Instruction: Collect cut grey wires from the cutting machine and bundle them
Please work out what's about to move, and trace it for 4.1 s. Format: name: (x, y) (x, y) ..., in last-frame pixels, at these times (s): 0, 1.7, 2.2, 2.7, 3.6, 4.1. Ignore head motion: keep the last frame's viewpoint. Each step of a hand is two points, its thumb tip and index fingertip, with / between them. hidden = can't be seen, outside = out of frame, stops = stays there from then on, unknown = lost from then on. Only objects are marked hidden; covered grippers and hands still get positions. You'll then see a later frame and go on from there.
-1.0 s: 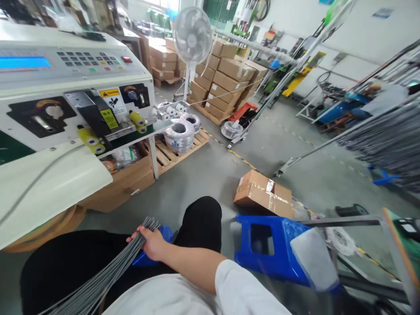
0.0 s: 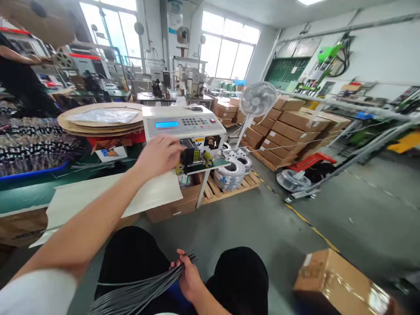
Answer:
bundle of cut grey wires: (148, 289) (165, 278) (167, 277) (159, 280) (145, 281) (157, 273)
cut grey wire: (143, 185) (143, 185) (143, 185) (143, 185) (143, 185) (124, 260)
right hand: (183, 254)/(180, 251) (183, 257)/(180, 250) (183, 259)/(182, 250) (186, 251)/(184, 244) (180, 241)/(180, 237) (183, 242)/(180, 237)

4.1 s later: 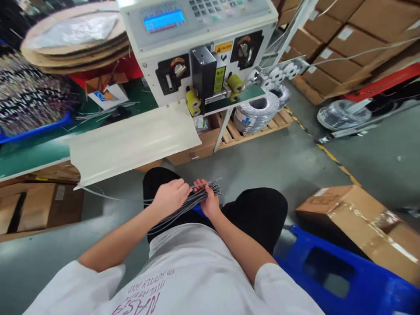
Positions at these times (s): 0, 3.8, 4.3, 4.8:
left hand: (189, 189)/(183, 192) outside outside outside
right hand: (206, 185)/(203, 180) outside outside outside

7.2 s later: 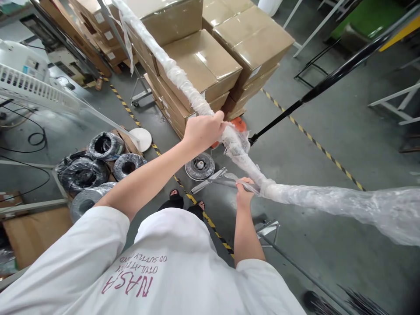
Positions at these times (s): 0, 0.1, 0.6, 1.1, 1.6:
long grey supply wire: (222, 125) (212, 130) (187, 160) (187, 177) (173, 184)
left hand: (224, 125)/(216, 126) (215, 128)/(207, 130) (176, 172)/(174, 175) (161, 201)/(160, 204) (157, 215)/(155, 213)

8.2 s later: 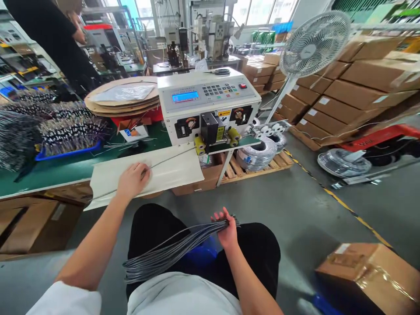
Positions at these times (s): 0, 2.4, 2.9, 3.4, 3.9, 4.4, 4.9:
bundle of cut grey wires: (180, 248) (187, 251) (178, 258) (194, 248) (175, 256) (186, 251) (182, 254)
cut grey wire: hidden (157, 174) (146, 185) (151, 175) (135, 194) (108, 214) hidden
right hand: (227, 215)/(225, 210) (220, 223)/(218, 215) (219, 225)/(216, 216) (219, 226)/(215, 216) (217, 223)/(214, 216) (216, 225)/(211, 216) (218, 224)/(217, 222)

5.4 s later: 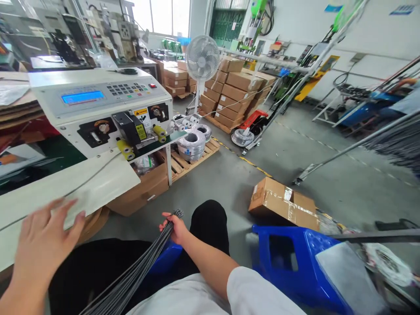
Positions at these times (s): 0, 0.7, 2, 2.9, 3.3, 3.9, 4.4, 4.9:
bundle of cut grey wires: (141, 267) (131, 279) (132, 278) (136, 270) (129, 280) stops
cut grey wire: (62, 198) (37, 245) hidden hidden hidden hidden hidden hidden
cut grey wire: hidden hidden (48, 202) (25, 238) (15, 254) outside hidden hidden
left hand: (82, 217)/(74, 197) (41, 251)/(44, 242) (102, 265)/(105, 253) unknown

